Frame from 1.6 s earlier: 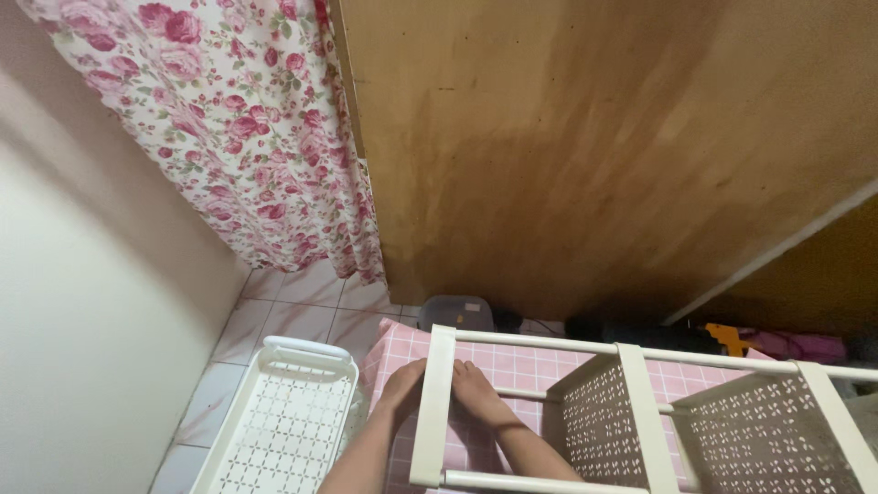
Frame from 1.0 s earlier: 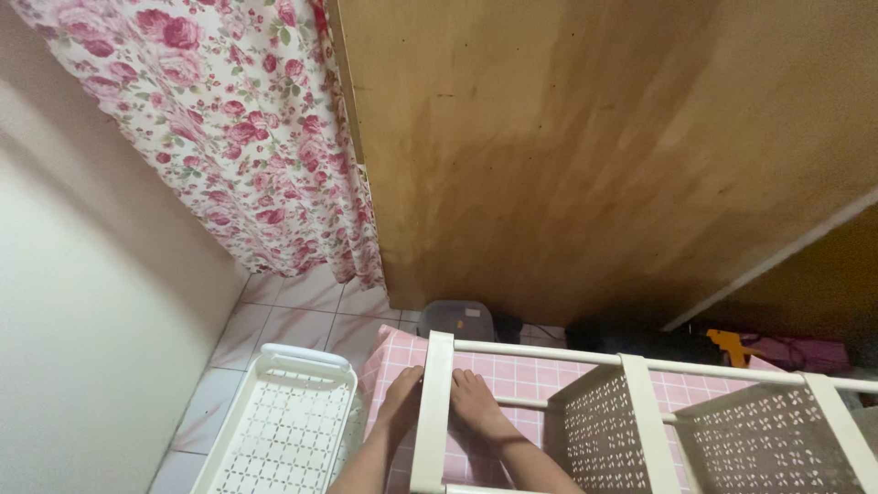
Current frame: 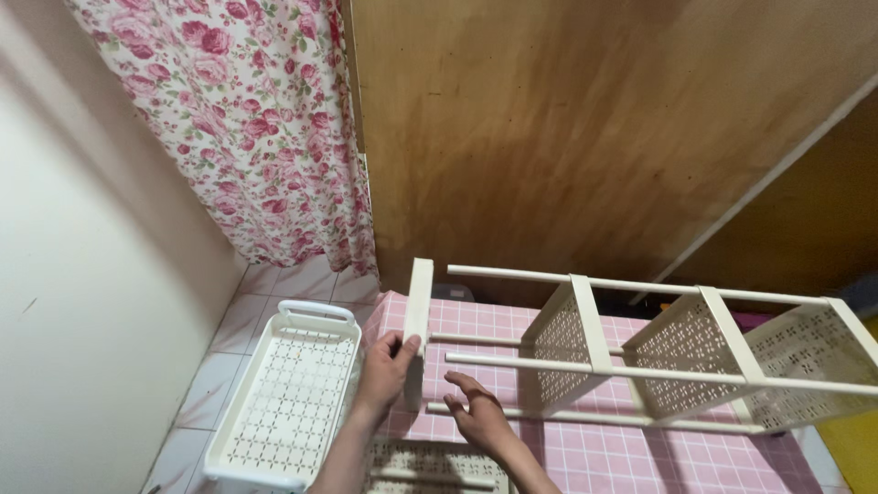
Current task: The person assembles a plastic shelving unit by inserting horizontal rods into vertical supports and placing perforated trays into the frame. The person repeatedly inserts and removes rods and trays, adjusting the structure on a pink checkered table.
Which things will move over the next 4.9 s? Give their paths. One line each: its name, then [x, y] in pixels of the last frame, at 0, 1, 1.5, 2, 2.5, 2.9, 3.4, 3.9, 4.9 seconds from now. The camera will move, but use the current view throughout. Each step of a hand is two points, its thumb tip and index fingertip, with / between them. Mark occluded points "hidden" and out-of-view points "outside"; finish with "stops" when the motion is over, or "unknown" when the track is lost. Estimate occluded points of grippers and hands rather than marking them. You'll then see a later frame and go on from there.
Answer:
beige perforated tray: [417, 332] [396, 464] outside outside outside [435, 493] [436, 474] stops
left hand: [418, 337]/[420, 348] outside outside/[351, 479] outside/[354, 489] outside/[351, 491] [348, 484]/outside [355, 455]/[352, 469] [352, 465]/[352, 467] [361, 432]/[350, 416]
right hand: [447, 396]/[447, 374] [491, 485]/[493, 460] outside/[521, 488] [518, 492]/[517, 481] outside/[517, 480] outside/[513, 493] [518, 477]/[515, 478] [515, 483]/[515, 487] [512, 454]/[521, 433]

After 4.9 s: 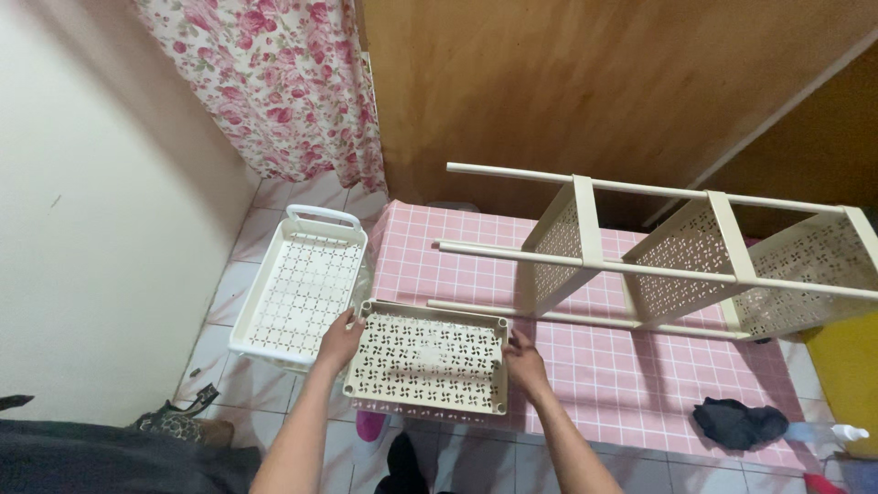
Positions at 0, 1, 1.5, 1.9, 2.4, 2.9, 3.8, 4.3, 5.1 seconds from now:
left hand: [363, 320]/[353, 308] [377, 304]/[376, 295] [376, 307]/[375, 295] [377, 311]/[372, 295] [357, 371]/[355, 358] [361, 373]/[350, 360] [581, 291]/[573, 257] [586, 266]/[574, 257] [589, 260]/[561, 251]
right hand: [503, 343]/[513, 327] [509, 323]/[510, 315] [508, 323]/[509, 315] [509, 323]/[512, 314] [502, 390]/[502, 378] [502, 395]/[503, 378] [616, 299]/[627, 267] [594, 271]/[594, 236] [595, 261]/[599, 231]

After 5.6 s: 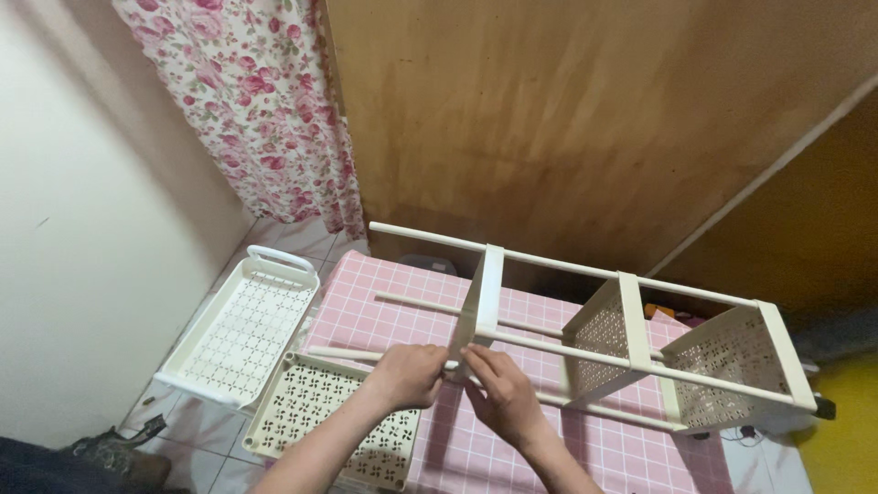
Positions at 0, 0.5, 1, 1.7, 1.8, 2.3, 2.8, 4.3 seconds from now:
cream plastic rod: [384, 360] [399, 381] [365, 396] [362, 390] [362, 389] stops
cream plastic rod: [428, 237] [428, 237] [428, 237] [428, 237] [428, 237] [428, 237] [427, 237] [394, 265]
left hand: [440, 375]/[437, 364] [354, 384]/[362, 370] [319, 395]/[325, 377] [314, 396]/[313, 373] [314, 396]/[312, 371] [347, 353]/[345, 326] [472, 265]/[474, 245] [441, 275]/[440, 267]
right hand: [464, 377]/[465, 350] [464, 399]/[464, 390] [420, 414]/[425, 403] [393, 418]/[407, 403] [391, 418]/[406, 401] [430, 377]/[432, 365] [496, 268]/[497, 244] [470, 283]/[470, 257]

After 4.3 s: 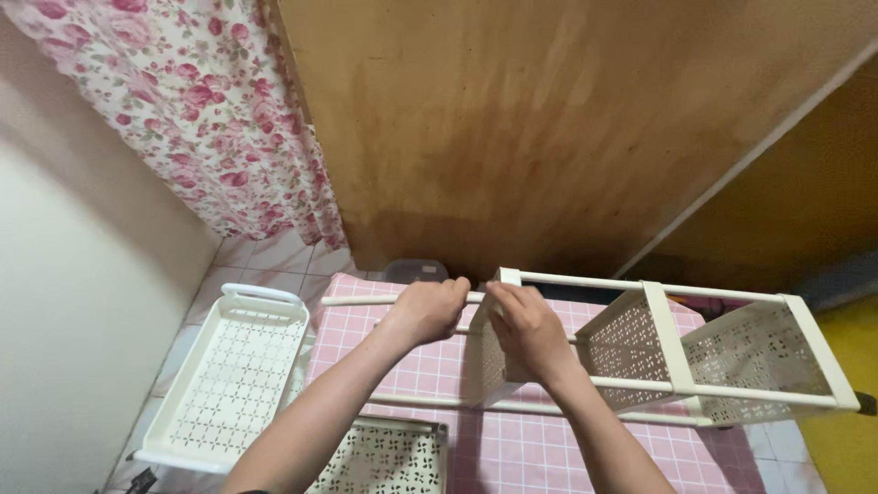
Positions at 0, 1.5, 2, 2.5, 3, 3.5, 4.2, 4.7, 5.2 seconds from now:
cream plastic rod: [403, 299] [376, 431] stops
cream plastic rod: [457, 329] [457, 329] [457, 329] [457, 329] [421, 325] [420, 323] [412, 320] [403, 320] [373, 360]
left hand: [458, 305]/[455, 296] [320, 447]/[314, 423] [322, 448]/[311, 420] [396, 388]/[394, 374] [457, 334]/[452, 322] [461, 327]/[463, 317] [463, 320]/[453, 316] [455, 323]/[451, 313] [431, 377]/[422, 364]
right hand: [494, 314]/[492, 287] [414, 460]/[426, 439] [411, 464]/[426, 439] [469, 367]/[474, 345] [493, 281]/[501, 256] [499, 268]/[501, 262] [500, 266]/[503, 261] [494, 260]/[502, 247] [436, 374]/[438, 356]

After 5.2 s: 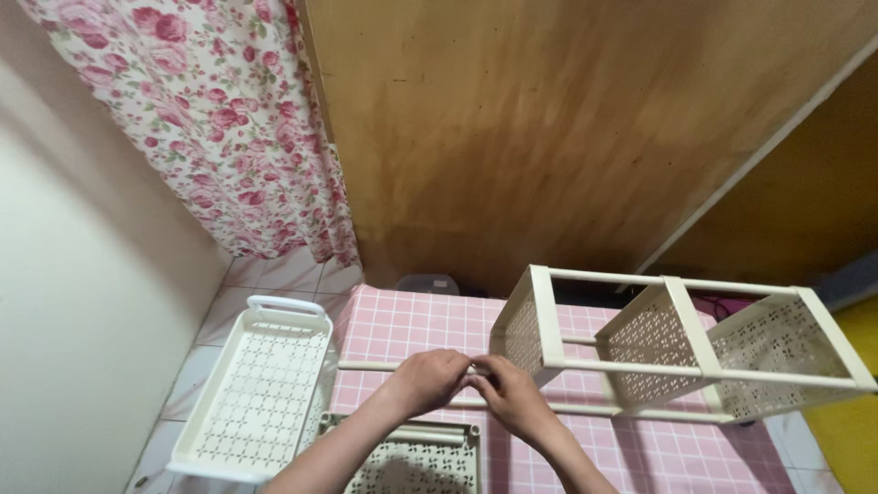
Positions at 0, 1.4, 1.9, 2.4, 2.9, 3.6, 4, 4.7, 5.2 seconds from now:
cream plastic rod: [412, 368] [407, 454] stops
cream plastic rod: [453, 403] [453, 403] [453, 403] [453, 403] [452, 408] [446, 408] [441, 403] [439, 399] [426, 385]
left hand: [469, 382]/[460, 371] [352, 469]/[344, 441] [353, 475]/[347, 442] [362, 480]/[348, 446] [482, 420]/[481, 406] [487, 410]/[492, 394] [483, 411]/[487, 402] [492, 408]/[486, 400] [477, 388]/[473, 382]
right hand: [474, 379]/[474, 363] [454, 477]/[467, 453] [452, 484]/[467, 454] [468, 480]/[485, 456] [525, 403]/[525, 349] [540, 377]/[546, 365] [538, 376]/[548, 364] [538, 376]/[548, 365] [540, 380]/[539, 356]

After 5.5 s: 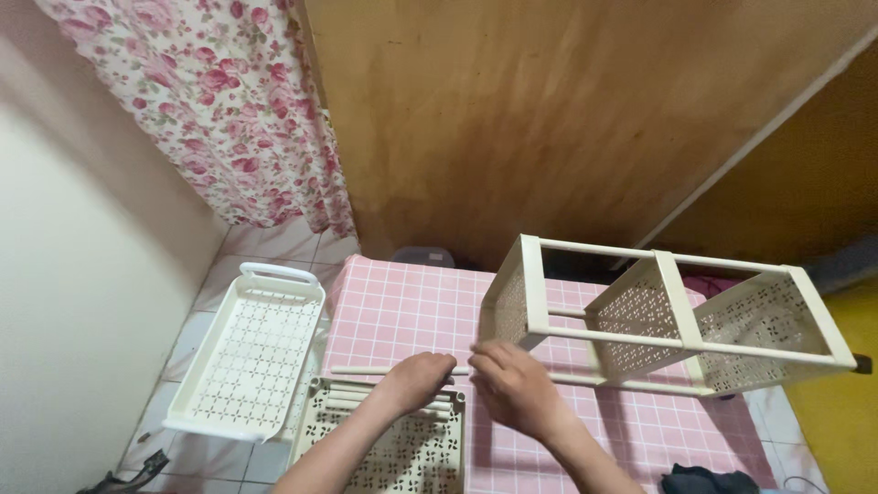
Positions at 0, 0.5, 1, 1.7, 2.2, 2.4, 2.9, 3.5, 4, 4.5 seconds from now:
cream plastic rod: [401, 370] [368, 454] [387, 428] [387, 423] [386, 416] stops
left hand: [444, 378]/[446, 372] [374, 463]/[375, 457] [333, 429]/[338, 421] [341, 422]/[333, 410] [438, 382]/[430, 373] [508, 341]/[498, 334] [538, 309]/[529, 318] [535, 305]/[528, 320] [522, 252]/[509, 260] [532, 225]/[524, 236]
right hand: [476, 378]/[475, 357] [430, 466]/[429, 458] [446, 447]/[439, 435] [445, 435]/[445, 424] [522, 370]/[535, 350] [550, 346]/[563, 313] [543, 333]/[554, 325] [540, 333]/[555, 327] [561, 270]/[565, 262] [540, 246]/[538, 236]

